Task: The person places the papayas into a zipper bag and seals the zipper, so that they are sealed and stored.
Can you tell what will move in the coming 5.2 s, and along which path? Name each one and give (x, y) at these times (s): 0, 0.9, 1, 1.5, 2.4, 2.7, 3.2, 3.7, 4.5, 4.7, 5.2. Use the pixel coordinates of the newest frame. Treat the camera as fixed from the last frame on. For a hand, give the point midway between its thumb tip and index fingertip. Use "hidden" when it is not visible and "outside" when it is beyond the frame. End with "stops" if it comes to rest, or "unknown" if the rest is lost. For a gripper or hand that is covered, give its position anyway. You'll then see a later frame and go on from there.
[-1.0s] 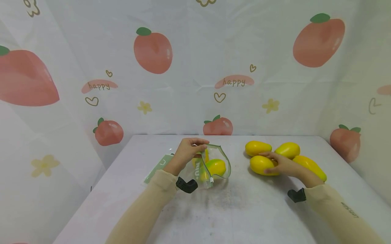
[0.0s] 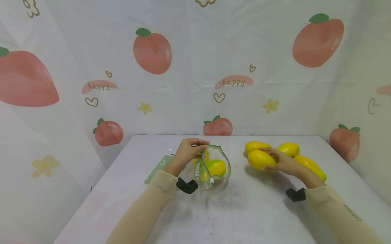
yellow papaya: (261, 161) (250, 155) (248, 156) (237, 162) (223, 164) (221, 164) (217, 163) (214, 162) (206, 164) (196, 172) (196, 172)
right hand: (261, 159) (249, 154) (246, 155) (237, 162) (224, 163) (222, 162) (221, 161) (220, 159) (217, 161) stops

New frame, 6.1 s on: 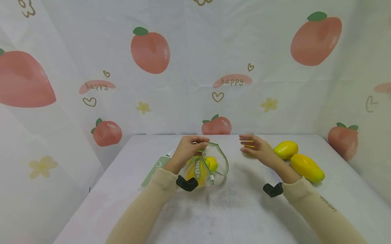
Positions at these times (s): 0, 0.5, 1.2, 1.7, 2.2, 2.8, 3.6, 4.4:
yellow papaya: (254, 148) (254, 148) (254, 148) (255, 148) (251, 149) (249, 150) (238, 145) (231, 147)
right hand: (240, 144) (247, 138) (252, 140) (252, 144) (250, 147) (247, 148) (237, 144) (229, 147)

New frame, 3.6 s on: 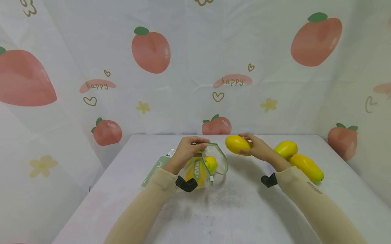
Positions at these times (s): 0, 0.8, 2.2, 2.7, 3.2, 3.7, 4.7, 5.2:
yellow papaya: (238, 144) (231, 147) (212, 159) (206, 160) (201, 160) (199, 161) (193, 163) (193, 163)
right hand: (237, 144) (229, 146) (212, 160) (212, 159) (210, 160) (208, 161) (219, 154) (246, 143)

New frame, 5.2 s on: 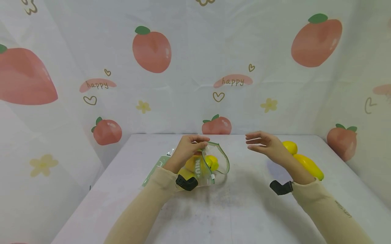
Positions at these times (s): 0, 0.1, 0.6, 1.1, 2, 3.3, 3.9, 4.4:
yellow papaya: (308, 166) (308, 166) (308, 166) (308, 166) (308, 166) (306, 168) (305, 159) (295, 153)
right hand: (246, 143) (252, 142) (283, 140) (305, 147) (309, 162) (307, 163) (307, 155) (296, 149)

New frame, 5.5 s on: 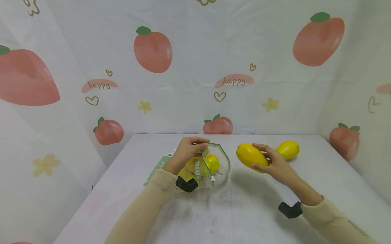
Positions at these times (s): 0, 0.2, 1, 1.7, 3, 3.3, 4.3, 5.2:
yellow papaya: (252, 157) (246, 161) (226, 164) (217, 162) (203, 165) (202, 165) (195, 168) (195, 168)
right hand: (251, 156) (244, 160) (226, 164) (216, 161) (209, 160) (210, 159) (240, 145) (293, 137)

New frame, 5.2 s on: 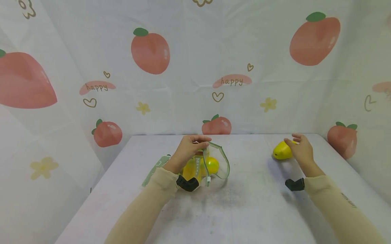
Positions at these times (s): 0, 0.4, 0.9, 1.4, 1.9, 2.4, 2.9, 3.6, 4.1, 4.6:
yellow papaya: (284, 150) (284, 150) (282, 151) (280, 151) (271, 141) (261, 138) (250, 142) (228, 157) (219, 162) (215, 161)
right hand: (291, 137) (295, 144) (285, 145) (281, 146) (271, 135) (261, 133) (249, 138) (226, 155) (216, 160) (213, 160)

